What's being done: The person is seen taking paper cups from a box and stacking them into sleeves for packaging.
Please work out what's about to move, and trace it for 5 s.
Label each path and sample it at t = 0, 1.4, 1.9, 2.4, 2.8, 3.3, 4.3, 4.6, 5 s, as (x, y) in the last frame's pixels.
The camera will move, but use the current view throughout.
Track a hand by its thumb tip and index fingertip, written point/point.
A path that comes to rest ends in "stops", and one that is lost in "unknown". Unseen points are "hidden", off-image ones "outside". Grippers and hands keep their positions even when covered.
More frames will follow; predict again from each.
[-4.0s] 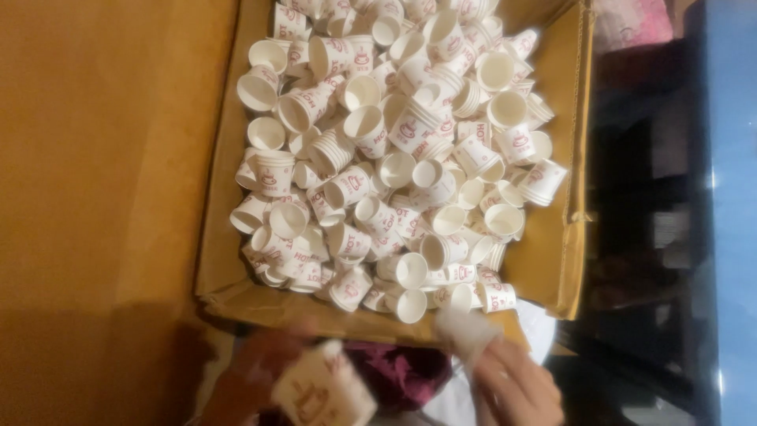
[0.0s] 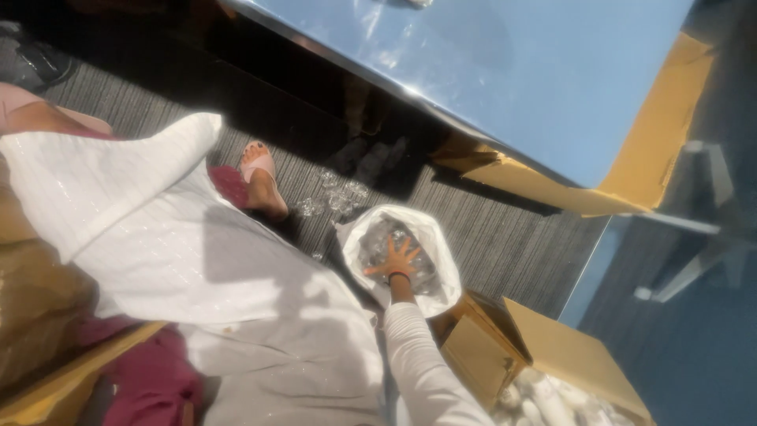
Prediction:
bunch of clear plastic sleeves: (396, 254) (375, 281) (373, 298) (400, 291) (366, 258) hidden hidden hidden hidden
right hand: (363, 272)/(392, 232) (366, 313)/(374, 281) (396, 310)/(402, 293) (422, 292)/(415, 282) (365, 277)/(361, 246) unknown

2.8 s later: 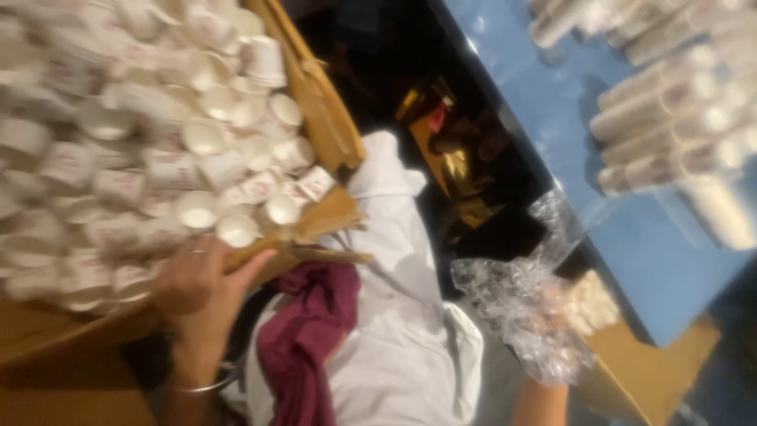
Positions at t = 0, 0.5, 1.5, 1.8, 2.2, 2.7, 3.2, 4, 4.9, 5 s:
bunch of clear plastic sleeves: (526, 302) outside outside stops
tall stack of paper cups: hidden hidden hidden hidden outside outside outside outside outside (11, 0)
left hand: (269, 256)/(222, 266) (260, 245)/(218, 234) (179, 186)/(171, 176) outside outside outside outside outside (7, 37)/outside (9, 39)/outside
right hand: (524, 312)/(525, 293) outside outside outside outside outside outside outside outside outside

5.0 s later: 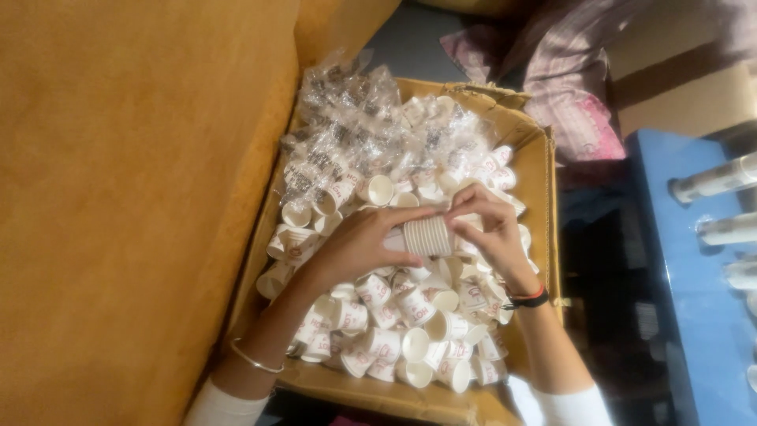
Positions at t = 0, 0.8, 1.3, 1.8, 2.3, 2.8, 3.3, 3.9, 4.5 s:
tall stack of paper cups: (419, 237) (392, 188) (394, 190) (409, 240) (410, 231) (405, 218) (404, 223) (404, 241) (410, 251)
short stack of paper cups: hidden hidden hidden hidden hidden hidden (452, 235) (460, 214) (430, 239)
left hand: (419, 266)/(435, 209) (400, 202)/(394, 170) (404, 212)/(394, 174) (415, 267)/(419, 227) (413, 262)/(416, 219) (414, 248)/(408, 211) (410, 244)/(405, 217) (416, 262)/(408, 226) (418, 281)/(425, 210)
right hand: (454, 226)/(451, 219) (454, 220)/(447, 200) (449, 242)/(447, 216) (473, 229)/(463, 234) (455, 229)/(444, 217) (418, 257)/(431, 237) (444, 242)/(446, 210) (473, 219)/(475, 201) (450, 239)/(433, 234)

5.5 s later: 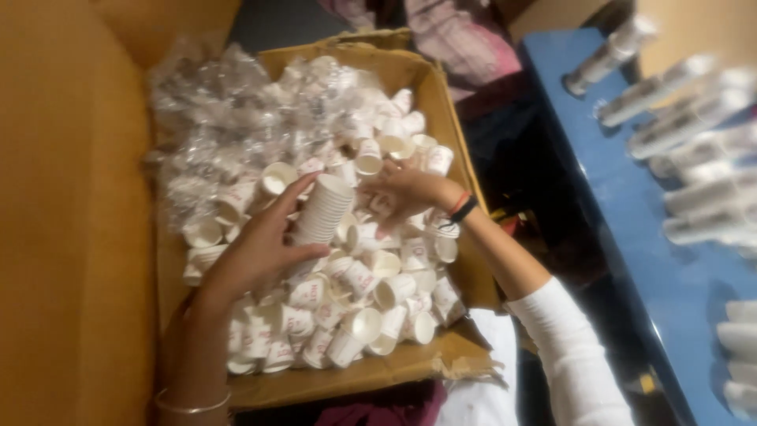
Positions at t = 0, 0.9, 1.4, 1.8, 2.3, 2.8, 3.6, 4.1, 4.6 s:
tall stack of paper cups: (321, 214) (317, 218) (312, 204) (318, 215) (316, 202) (296, 170) (367, 118) (355, 131) (349, 149)
white printed paper cup: hidden (365, 151) (323, 172) hidden hidden hidden hidden hidden hidden
left hand: (332, 252)/(319, 171) (324, 257)/(311, 182) (329, 242)/(299, 168) (329, 252)/(314, 195) (331, 233)/(304, 175) (257, 178)/(242, 151) (281, 180)/(273, 163) (283, 168)/(274, 144) (301, 182)/(296, 153)
right hand: (384, 239)/(361, 186) (374, 174)/(355, 144) (334, 229)/(325, 141) (337, 239)/(322, 155) (307, 266)/(339, 154) (300, 219)/(289, 118) (354, 159)/(378, 58) (344, 177)/(367, 79) (344, 191)/(360, 90)

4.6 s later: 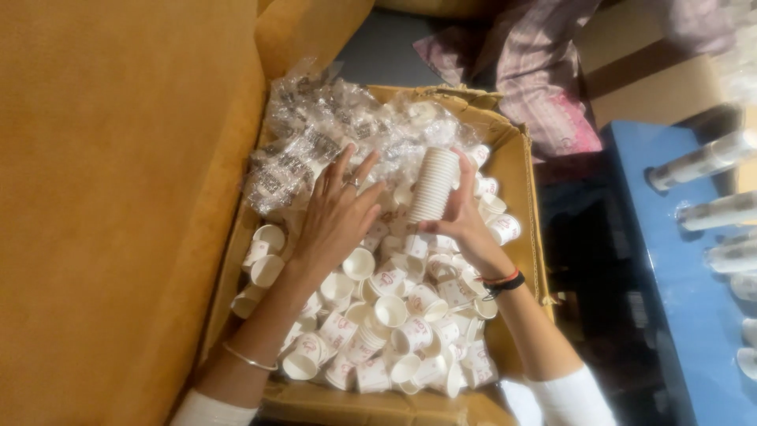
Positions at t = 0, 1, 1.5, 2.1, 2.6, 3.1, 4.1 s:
tall stack of paper cups: (432, 193) (439, 187) (444, 180) (474, 170) (475, 172) stops
clear printed plastic sleeve: hidden (295, 206) (299, 218) (286, 216) (281, 217) (279, 218) (327, 208)
left hand: (377, 209)/(381, 184) (352, 198)/(349, 194) (370, 241)/(367, 228) (381, 215)/(386, 213) (381, 225)/(367, 223) (382, 216)/(379, 216) (328, 201)/(334, 206)
right hand: (418, 228)/(455, 147) (422, 221)/(464, 142) (429, 215)/(471, 138) (456, 189)/(516, 143) (446, 197)/(523, 146) (455, 193)/(524, 145) (451, 196)/(537, 151)

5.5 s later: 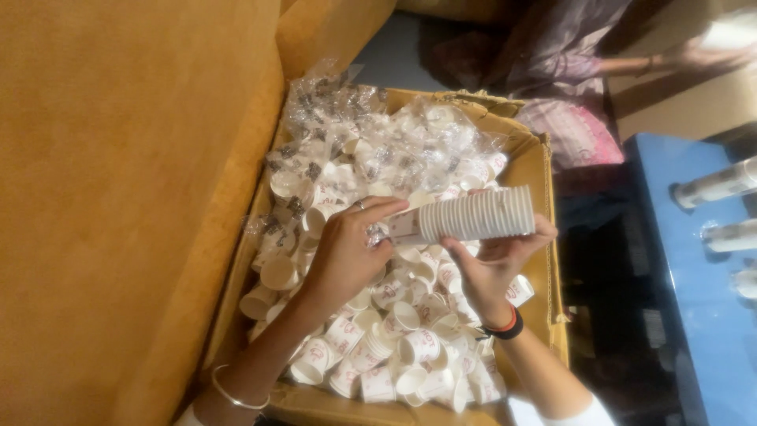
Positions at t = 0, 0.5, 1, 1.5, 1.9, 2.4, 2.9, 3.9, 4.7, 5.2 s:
tall stack of paper cups: (464, 217) (426, 223) (392, 207) (429, 258) (416, 253) (402, 253) (399, 248) (538, 390) outside outside
clear printed plastic sleeve: (393, 230) (412, 218) (392, 207) (435, 258) (422, 253) (408, 251) (404, 245) (538, 390) outside outside
left hand: (390, 247)/(404, 205) (393, 252)/(418, 188) (423, 289)/(462, 246) (439, 288)/(437, 224) (436, 284)/(442, 218) (422, 280)/(428, 220) (419, 274)/(420, 220) (402, 278)/(418, 262) unknown
right hand: (447, 241)/(521, 214) (415, 243)/(434, 218) (391, 263)/(398, 239) (422, 270)/(437, 255) (459, 240)/(492, 222) (432, 263)/(479, 225) (424, 258)/(459, 224) (492, 385)/(509, 344) outside outside

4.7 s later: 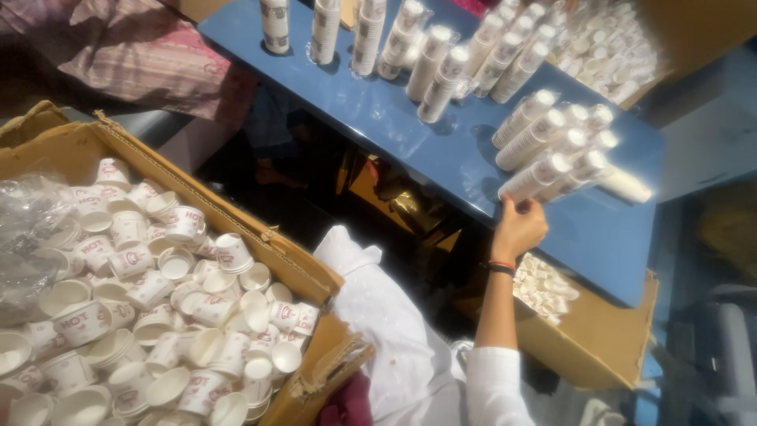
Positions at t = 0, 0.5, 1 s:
tall stack of paper cups: (532, 179) (523, 206) (523, 206)
clear printed plastic sleeve: (532, 179) (523, 206) (523, 206)
right hand: (506, 195)/(522, 199) (435, 179)/(439, 186) (237, 300)/(205, 291)

